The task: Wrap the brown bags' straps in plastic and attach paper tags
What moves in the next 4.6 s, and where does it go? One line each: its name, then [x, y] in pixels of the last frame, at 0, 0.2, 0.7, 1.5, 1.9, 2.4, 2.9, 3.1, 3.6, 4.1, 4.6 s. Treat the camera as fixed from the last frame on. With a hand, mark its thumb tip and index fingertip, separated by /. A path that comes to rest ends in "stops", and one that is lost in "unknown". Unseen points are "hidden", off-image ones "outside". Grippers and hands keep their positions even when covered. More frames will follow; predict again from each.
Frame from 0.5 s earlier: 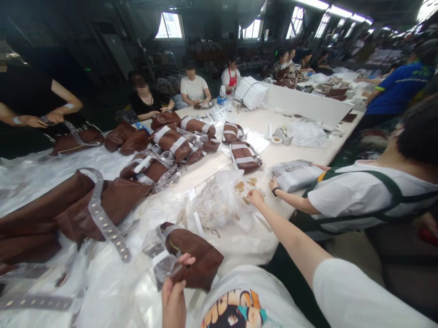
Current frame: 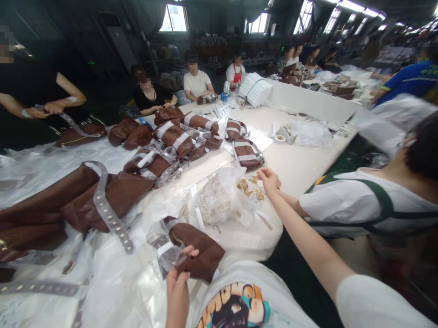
small brown leather bag with wrapped strap: [193, 249] [192, 253] [191, 255] [189, 258] [190, 261] [187, 261] [177, 265] [170, 266] [180, 269] stops
brown paper tag with white string: hidden hidden hidden [251, 183] [209, 236] [178, 257] [137, 278] [123, 289] [160, 283] [165, 285] [160, 291]
brown paper tag with white string: hidden hidden hidden hidden hidden [193, 265] [231, 213] [255, 196] [257, 206] stops
right hand: [259, 173]/[259, 172] [249, 180]/[250, 181] [243, 165]/[245, 172] [269, 141]/[268, 144] [208, 191]/[209, 195] [191, 228]/[190, 217] [235, 210]/[237, 208] [259, 195]/[261, 194] [217, 212]/[216, 209] [175, 252]/[177, 253] [190, 239]/[191, 241]

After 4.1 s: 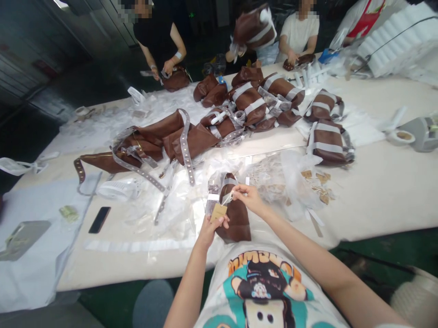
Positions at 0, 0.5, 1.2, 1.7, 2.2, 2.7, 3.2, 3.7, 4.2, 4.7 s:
brown paper tag with white string: [219, 211] [217, 213] hidden hidden hidden [253, 234] [239, 239] [236, 232] [233, 226] [226, 240]
left hand: [223, 217]/[226, 220] [221, 216]/[225, 220] [221, 227]/[232, 207] [229, 220]/[234, 213] [225, 218]/[226, 219] [222, 212]/[223, 215] [220, 218]/[219, 220] [228, 225]/[222, 227] [216, 229]/[214, 231] [214, 230]/[211, 230]
right hand: [231, 194]/[231, 197] [249, 191]/[248, 193] [252, 193]/[252, 195] [231, 209]/[233, 213] [238, 215]/[229, 216] [247, 224]/[244, 220] [241, 239]/[242, 227] [236, 242]/[235, 238] [235, 225]/[231, 214] [218, 239]/[218, 233]

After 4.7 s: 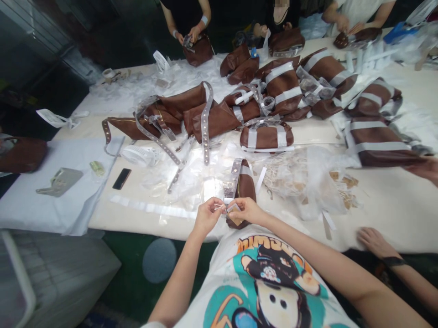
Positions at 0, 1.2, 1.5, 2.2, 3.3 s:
small brown leather bag with wrapped strap: [242, 190] [231, 194] [240, 191] [248, 189] [249, 189]
brown paper tag with white string: [236, 218] [242, 205] [248, 213] [258, 210] [259, 208]
left hand: [225, 207]/[222, 206] [217, 211]/[215, 206] [226, 213]/[226, 204] [245, 216]/[246, 211] [241, 213]/[249, 210]
right hand: [229, 215]/[228, 210] [238, 198]/[237, 199] [241, 203]/[241, 206] [252, 201]/[252, 203] [256, 199]/[259, 204]

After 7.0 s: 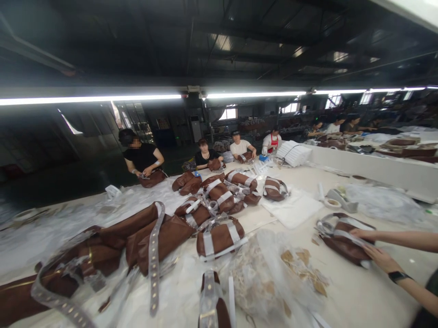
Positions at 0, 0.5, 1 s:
small brown leather bag with wrapped strap: [214, 305] outside outside

